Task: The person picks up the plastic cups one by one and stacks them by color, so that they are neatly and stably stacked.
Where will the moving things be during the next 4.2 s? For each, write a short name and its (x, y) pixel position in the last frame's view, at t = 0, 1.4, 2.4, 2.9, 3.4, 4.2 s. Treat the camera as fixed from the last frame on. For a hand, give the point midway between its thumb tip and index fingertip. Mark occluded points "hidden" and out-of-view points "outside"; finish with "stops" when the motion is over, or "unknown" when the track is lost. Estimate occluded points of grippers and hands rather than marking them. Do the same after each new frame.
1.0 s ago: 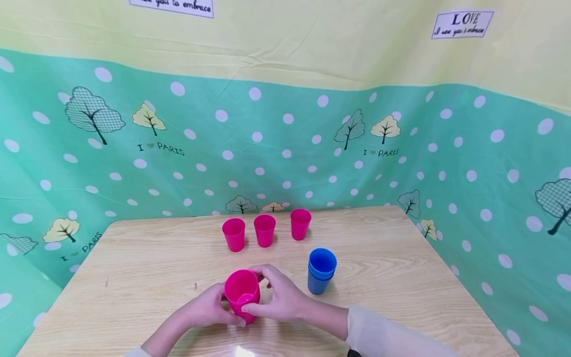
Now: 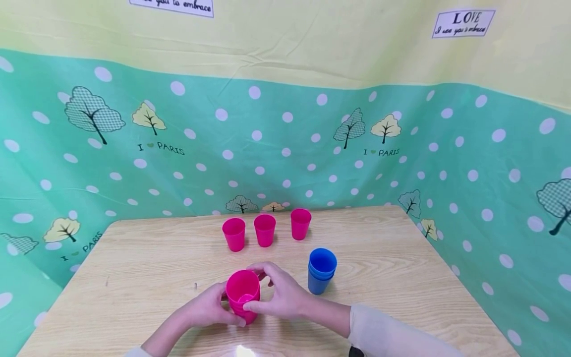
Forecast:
right hand: (241, 289) (294, 225) (312, 221) (308, 221) (303, 223) (300, 224)

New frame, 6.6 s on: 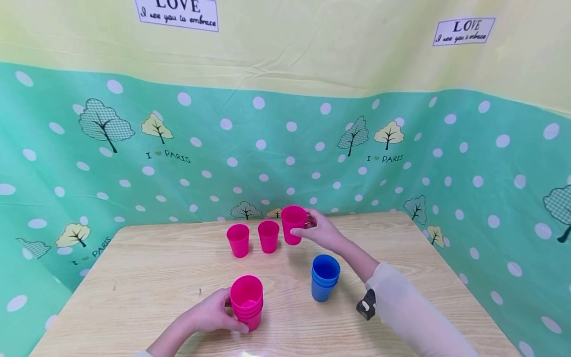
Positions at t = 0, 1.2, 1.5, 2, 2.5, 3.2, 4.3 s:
pink plastic cup: (294, 225) (278, 235) (273, 239) (264, 245) (256, 252) (247, 266) (246, 280)
right hand: (292, 222) (275, 233) (270, 235) (261, 242) (254, 250) (244, 263) (241, 279)

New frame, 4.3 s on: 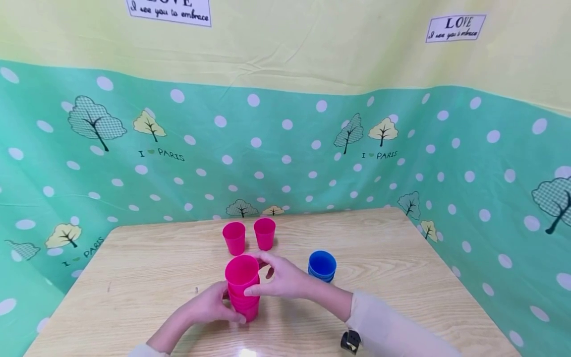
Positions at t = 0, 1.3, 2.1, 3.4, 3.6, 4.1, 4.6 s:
right hand: (238, 277) (240, 279) (253, 256) (265, 242) (266, 241) (266, 236) (264, 233)

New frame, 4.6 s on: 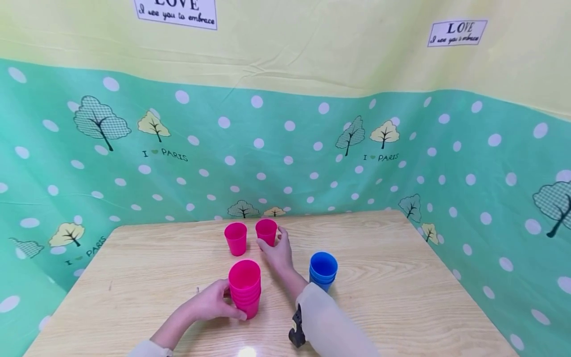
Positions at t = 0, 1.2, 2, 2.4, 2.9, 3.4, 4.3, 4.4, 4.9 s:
pink plastic cup: (266, 233) (267, 236) (259, 235) (257, 233) (252, 229) (248, 227) (246, 227) (246, 227) (242, 233)
right hand: (266, 233) (264, 233) (256, 231) (254, 230) (249, 226) (246, 225) (244, 225) (243, 224) (240, 229)

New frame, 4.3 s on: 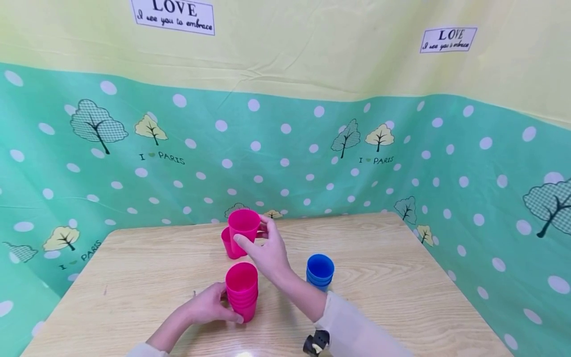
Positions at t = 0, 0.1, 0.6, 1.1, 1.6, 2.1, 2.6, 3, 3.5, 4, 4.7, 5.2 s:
pink plastic cup: (244, 229) (244, 229) (239, 235) (238, 252) (240, 260) (241, 272) (242, 279) stops
right hand: (242, 227) (241, 226) (237, 231) (234, 249) (236, 256) (238, 268) (238, 276) (244, 271) (255, 248) (247, 244) (237, 239) (232, 234)

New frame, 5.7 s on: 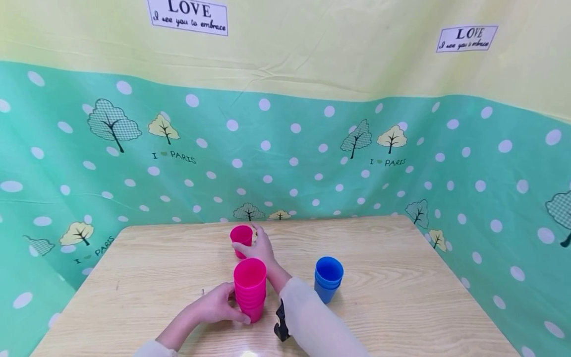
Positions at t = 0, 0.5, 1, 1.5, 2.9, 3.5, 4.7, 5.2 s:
pink plastic cup: (242, 240) (242, 240) (244, 239) (247, 235) (257, 231) (258, 229) (258, 224) (253, 227)
right hand: (239, 234) (239, 236) (240, 233) (244, 228) (254, 224) (255, 220) (254, 214) (250, 215)

